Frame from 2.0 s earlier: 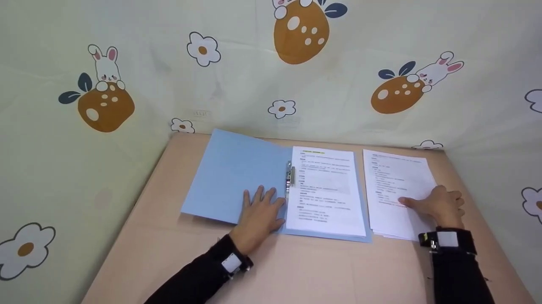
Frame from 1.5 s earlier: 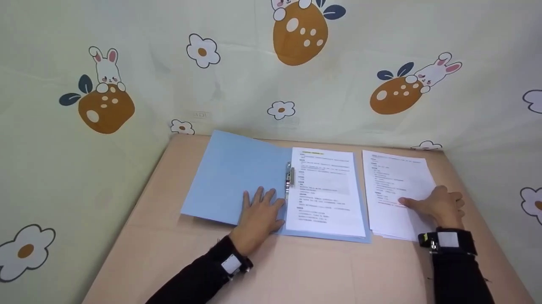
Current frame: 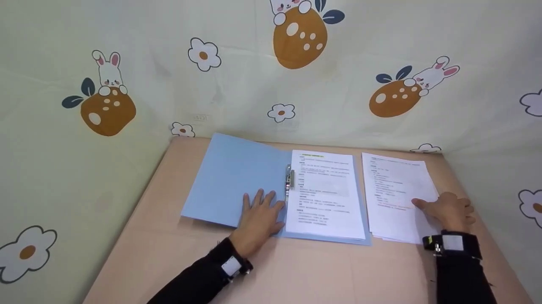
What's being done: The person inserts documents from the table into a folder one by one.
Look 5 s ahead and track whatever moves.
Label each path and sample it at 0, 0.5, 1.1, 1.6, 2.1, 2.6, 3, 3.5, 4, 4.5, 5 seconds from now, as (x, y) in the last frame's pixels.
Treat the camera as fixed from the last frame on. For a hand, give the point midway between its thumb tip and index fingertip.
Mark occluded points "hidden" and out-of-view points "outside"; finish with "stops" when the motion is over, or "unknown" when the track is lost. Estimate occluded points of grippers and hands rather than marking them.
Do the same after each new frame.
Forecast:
white text sheet with red bottom line: (401, 196) (401, 191) (401, 176) (382, 179) (360, 182) (349, 187) (342, 187) (331, 188) (328, 188) stops
right hand: (426, 207) (442, 194) (444, 187) (424, 184) (397, 185) (383, 188) (373, 188) (363, 191) (359, 192) (357, 194) (356, 196)

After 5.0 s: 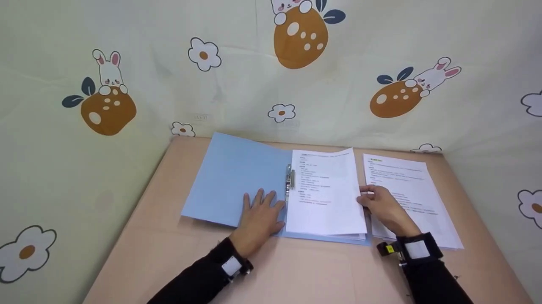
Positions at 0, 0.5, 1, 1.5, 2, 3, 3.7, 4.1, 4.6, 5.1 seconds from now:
white text sheet with yellow-highlighted heading: (405, 197) (405, 197) (405, 197) (405, 197) (405, 197) (405, 197) (405, 197) (395, 209) (392, 206) (398, 199)
right hand: (355, 196) (353, 199) (353, 201) (374, 194) (400, 196) (416, 207) (418, 205) (421, 204) (432, 207) (439, 196)

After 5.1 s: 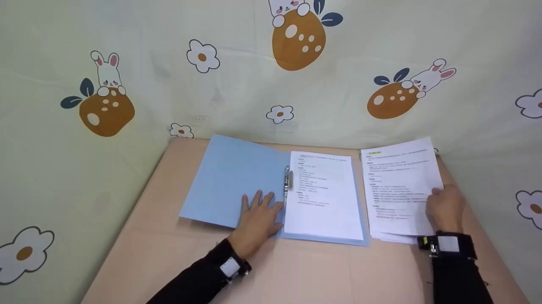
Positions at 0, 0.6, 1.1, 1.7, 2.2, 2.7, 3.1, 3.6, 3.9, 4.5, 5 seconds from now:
white text sheet with yellow-highlighted heading: (401, 187) (408, 178) (394, 178) (373, 182) (356, 184) (344, 187) (335, 188) (325, 191) stops
right hand: (436, 195) (442, 189) (427, 188) (404, 188) (388, 189) (371, 188) (363, 188) (356, 189) (353, 190) (353, 193) (359, 194)

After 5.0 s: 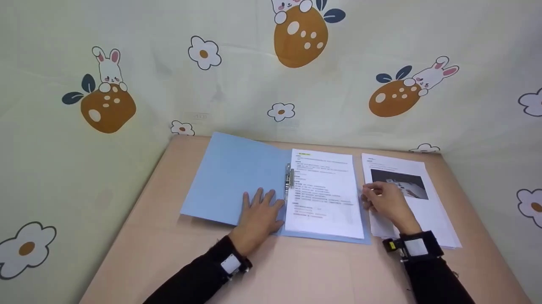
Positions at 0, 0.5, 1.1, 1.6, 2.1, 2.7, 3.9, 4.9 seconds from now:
right hand: (360, 192) (385, 190) (409, 201) (413, 204) (415, 203) (418, 200) (429, 197) (434, 190)

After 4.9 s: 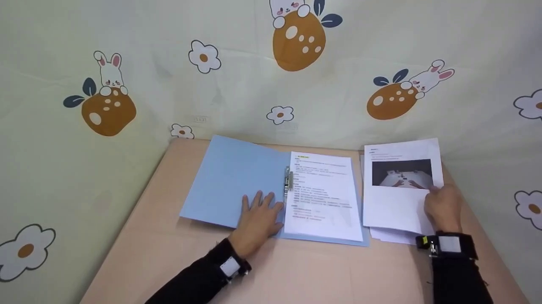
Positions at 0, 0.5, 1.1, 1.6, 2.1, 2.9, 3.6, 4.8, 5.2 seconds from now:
white sheet with one dark photo: (402, 187) (396, 187) (379, 188) (361, 188) (349, 189) (330, 189) (324, 192) stops
right hand: (432, 192) (426, 191) (409, 190) (396, 187) (378, 189) (361, 189) (353, 189) (350, 191) (350, 192)

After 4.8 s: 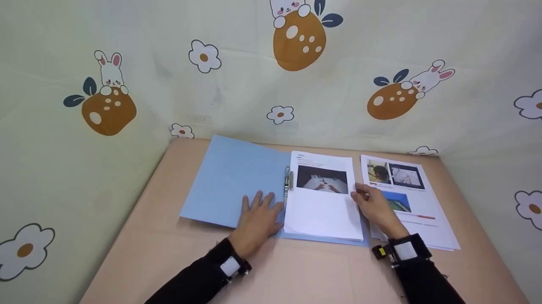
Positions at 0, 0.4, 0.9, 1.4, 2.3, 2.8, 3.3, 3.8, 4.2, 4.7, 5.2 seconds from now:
white sheet with three color photos: (402, 198) (402, 198) (402, 198) (402, 198) (402, 198) (402, 198) (400, 198) (399, 193) (398, 185) (390, 181) (370, 180)
right hand: (350, 192) (350, 193) (373, 187) (408, 200) (413, 208) (417, 203) (430, 199) (433, 192) (434, 189) (424, 186) (406, 186)

